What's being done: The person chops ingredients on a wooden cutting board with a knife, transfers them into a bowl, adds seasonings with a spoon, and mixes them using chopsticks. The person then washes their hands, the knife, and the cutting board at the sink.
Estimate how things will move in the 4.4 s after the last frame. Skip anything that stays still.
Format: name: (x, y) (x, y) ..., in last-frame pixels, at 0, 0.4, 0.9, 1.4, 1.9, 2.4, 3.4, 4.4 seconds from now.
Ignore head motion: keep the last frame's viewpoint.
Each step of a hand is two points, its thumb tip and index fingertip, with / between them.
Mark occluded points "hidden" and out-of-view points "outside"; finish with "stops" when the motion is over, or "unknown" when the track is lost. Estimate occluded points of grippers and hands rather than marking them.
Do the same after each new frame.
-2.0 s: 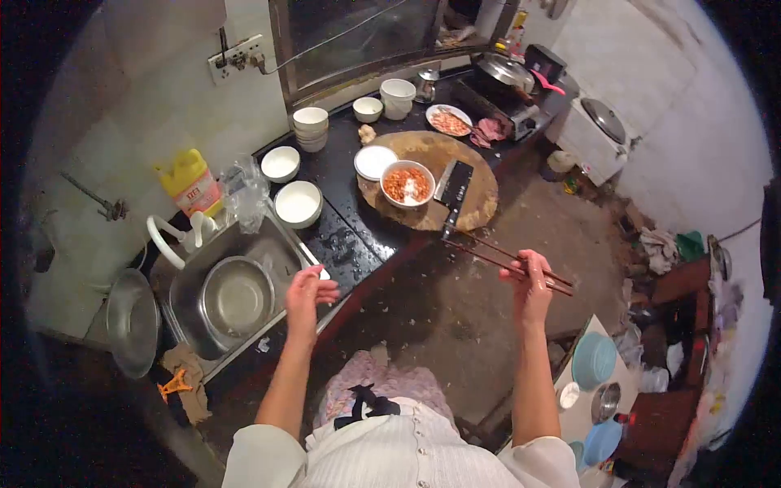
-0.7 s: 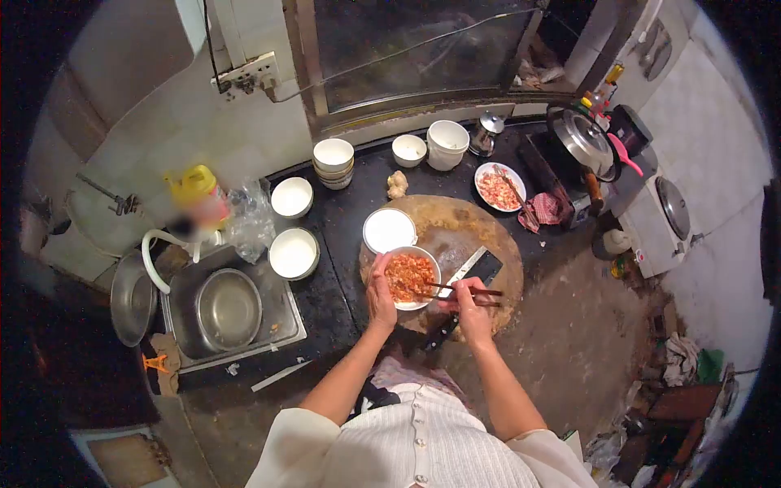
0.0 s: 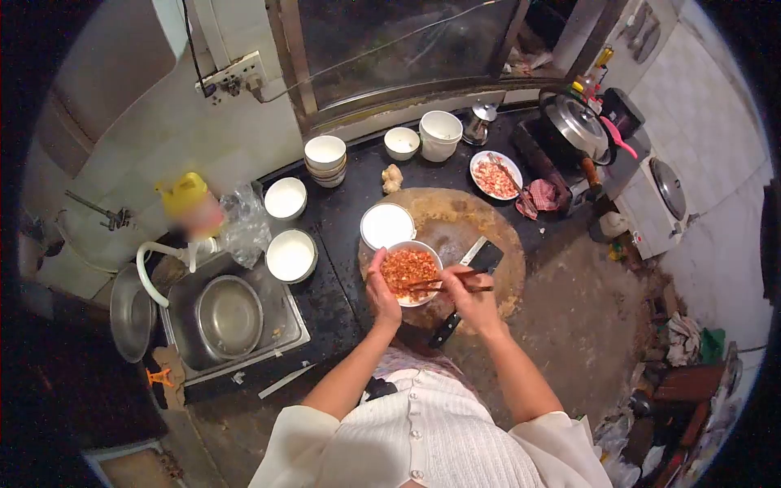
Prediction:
brown wooden chopsticks: (444, 284) (457, 276) (439, 276) (473, 277) (440, 272) (452, 281) (452, 280) (433, 277)
right hand: (446, 274)/(443, 278) (451, 272)/(449, 275) (441, 268)/(437, 272) (468, 266)/(460, 270) (443, 260)/(438, 263) (446, 280)/(439, 277) (445, 274)/(439, 277) (434, 267)/(432, 268)

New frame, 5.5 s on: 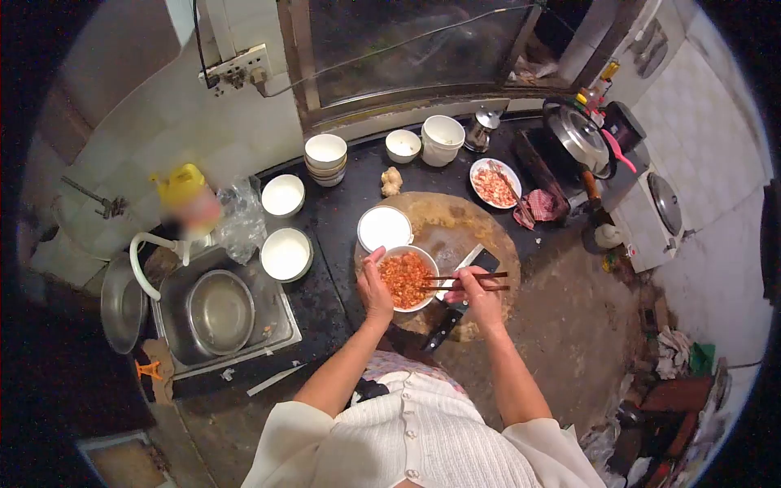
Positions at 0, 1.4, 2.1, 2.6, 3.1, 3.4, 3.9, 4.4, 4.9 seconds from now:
brown wooden chopsticks: (463, 283) (444, 286) (450, 275) (445, 286) (457, 281) (461, 274) (442, 290) (454, 278) (436, 293)
right hand: (467, 270)/(458, 274) (437, 290)/(432, 286) (443, 274)/(439, 272) (447, 277)/(440, 277) (452, 271)/(446, 273) (456, 265)/(451, 268) (441, 284)/(439, 283) (452, 268)/(447, 273) (436, 281)/(432, 280)

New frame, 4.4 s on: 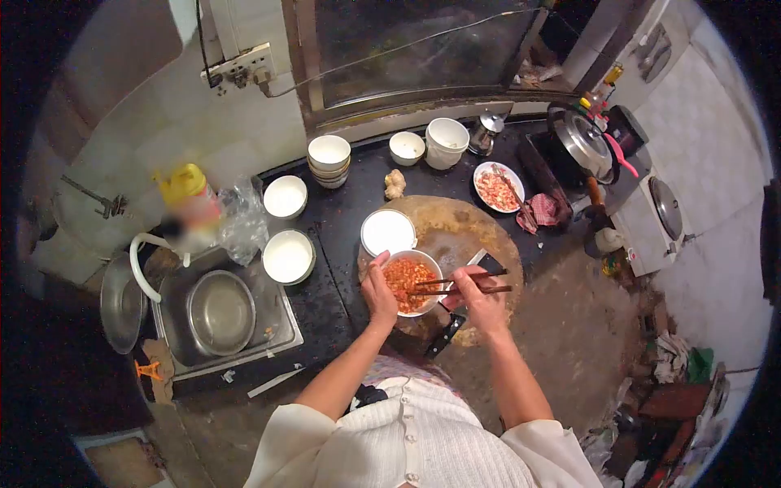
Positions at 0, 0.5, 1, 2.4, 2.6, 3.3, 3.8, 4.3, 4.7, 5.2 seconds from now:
brown wooden chopsticks: (459, 284) (441, 299) (450, 291) (461, 277) (471, 283) (460, 285) (454, 292) (466, 282) (466, 283) (439, 296)
left hand: (371, 265)/(386, 254) (367, 265)/(384, 253) (353, 266)/(384, 252) (365, 260)/(388, 253) stops
right hand: (458, 275)/(452, 279) (441, 288)/(437, 286) (444, 287)/(439, 285) (460, 273)/(450, 274) (470, 278)/(461, 280) (451, 278)/(443, 279) (450, 289)/(444, 290) (466, 273)/(461, 279) (467, 269)/(456, 276) (445, 285)/(438, 288)

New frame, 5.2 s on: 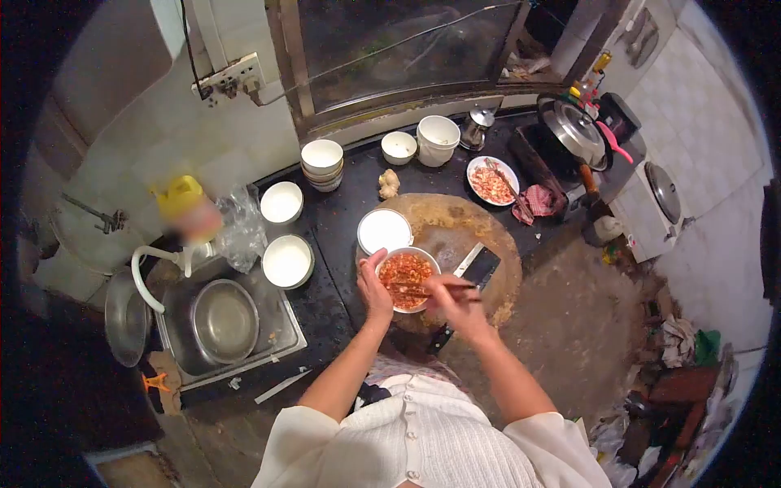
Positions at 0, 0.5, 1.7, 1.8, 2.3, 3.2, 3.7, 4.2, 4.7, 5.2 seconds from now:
brown wooden chopsticks: (437, 290) (457, 289) (460, 271) (457, 298) (451, 286) (426, 324) (459, 294) (470, 301) (441, 328) (439, 318)
left hand: (364, 262)/(383, 252) (365, 262)/(384, 253) (364, 261)/(384, 252) (364, 261)/(382, 252) (365, 261)/(383, 253) (368, 262)/(384, 252) (365, 262)/(383, 253) (368, 262)/(384, 253) (371, 271)/(371, 259) (388, 298)/(381, 279)
right hand: (442, 279)/(435, 283) (453, 288)/(447, 290) (455, 273)/(450, 274) (448, 286)/(442, 285) (436, 289)/(431, 288) (429, 334)/(424, 327) (477, 292)/(464, 290) (490, 290)/(477, 290) (444, 343)/(445, 330) (445, 343)/(444, 332)

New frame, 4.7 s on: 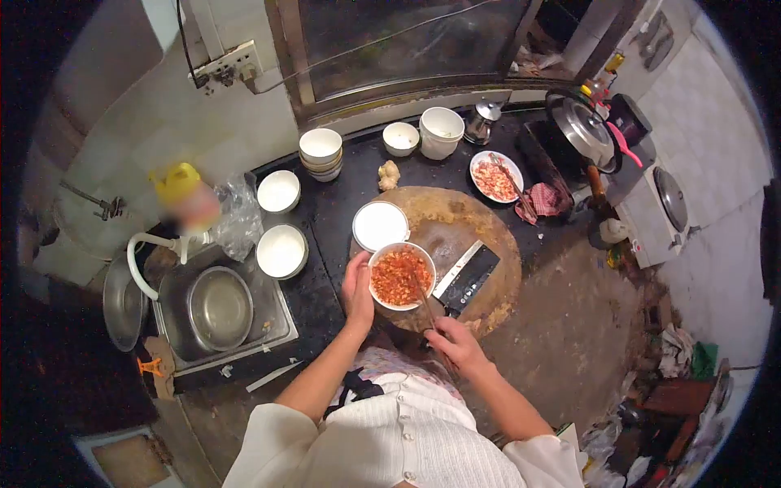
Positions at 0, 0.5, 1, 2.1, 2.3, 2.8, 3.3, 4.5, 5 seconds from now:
brown wooden chopsticks: (433, 327) (432, 317) (452, 302) (347, 195) (345, 192) (340, 213) stops
white bowl of chopped chili: (402, 276) (400, 277) (385, 279) (337, 202) stops
round plastic lid with green label: (381, 227) (381, 227) (381, 227) (381, 227) (381, 227) (379, 231) (396, 226) (440, 118) (440, 118)
black-handled cleaver: (465, 279) (465, 279) (465, 279) (465, 279) (465, 279) (465, 279) (465, 279) (460, 275) (215, 329)
left hand: (363, 265)/(364, 253) (380, 294)/(374, 274) (361, 297)/(361, 276) (324, 224)/(326, 224) (318, 235)/(329, 236) (322, 247)/(329, 251) (372, 230)/(376, 231) (438, 323)/(433, 306) (232, 364)/(239, 371)
right hand: (434, 343)/(436, 331) (436, 343)/(435, 332) (483, 296)/(469, 299) (339, 220)/(337, 210) (336, 219)/(333, 211) (408, 235)/(415, 238) (432, 225)/(432, 227) (484, 227)/(480, 224) (240, 262)/(239, 263)

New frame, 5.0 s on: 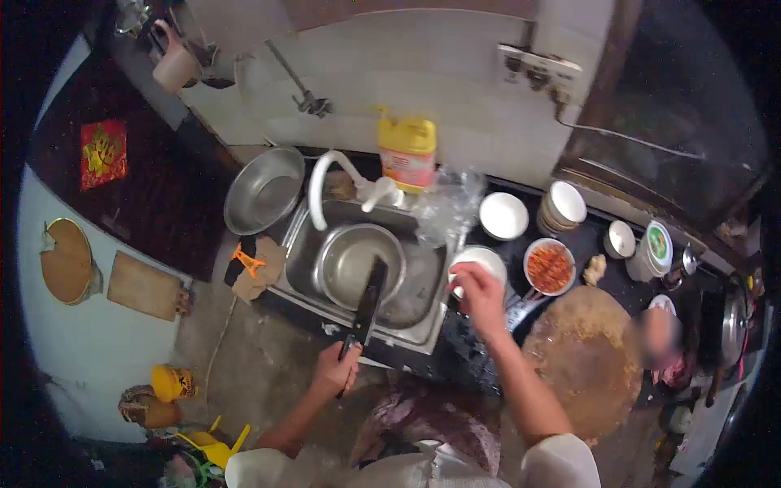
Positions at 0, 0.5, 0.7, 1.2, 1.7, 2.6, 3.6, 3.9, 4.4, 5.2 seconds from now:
black-handled cleaver: (369, 305) (325, 274) (333, 269) (323, 257) (315, 259) (429, 341) (480, 330) stops
short stack of white bowls: (478, 271) (478, 271) (478, 271) (478, 271) (478, 271) (478, 271) (501, 211) (510, 208) stops
round wooden cutting board: (586, 362) (586, 362) (586, 362) (586, 362) (586, 362) (586, 362) (586, 362) (586, 362) (586, 362) (555, 448)
left hand: (361, 348)/(360, 356) (318, 282)/(321, 293) (324, 282)/(326, 292) (307, 277)/(308, 272) (293, 279)/(297, 271) (378, 370)/(388, 354) (383, 354)/(377, 357) (406, 357)/(407, 356) (502, 359)/(501, 356) (515, 404)/(512, 405)
right hand: (458, 276)/(451, 273) (368, 263)/(369, 266) (347, 273)/(345, 273) (315, 268)/(317, 264) (372, 268)/(366, 269) (488, 343)/(487, 342) (505, 232)/(507, 231) (518, 222)/(532, 233) (627, 428)/(626, 431) outside

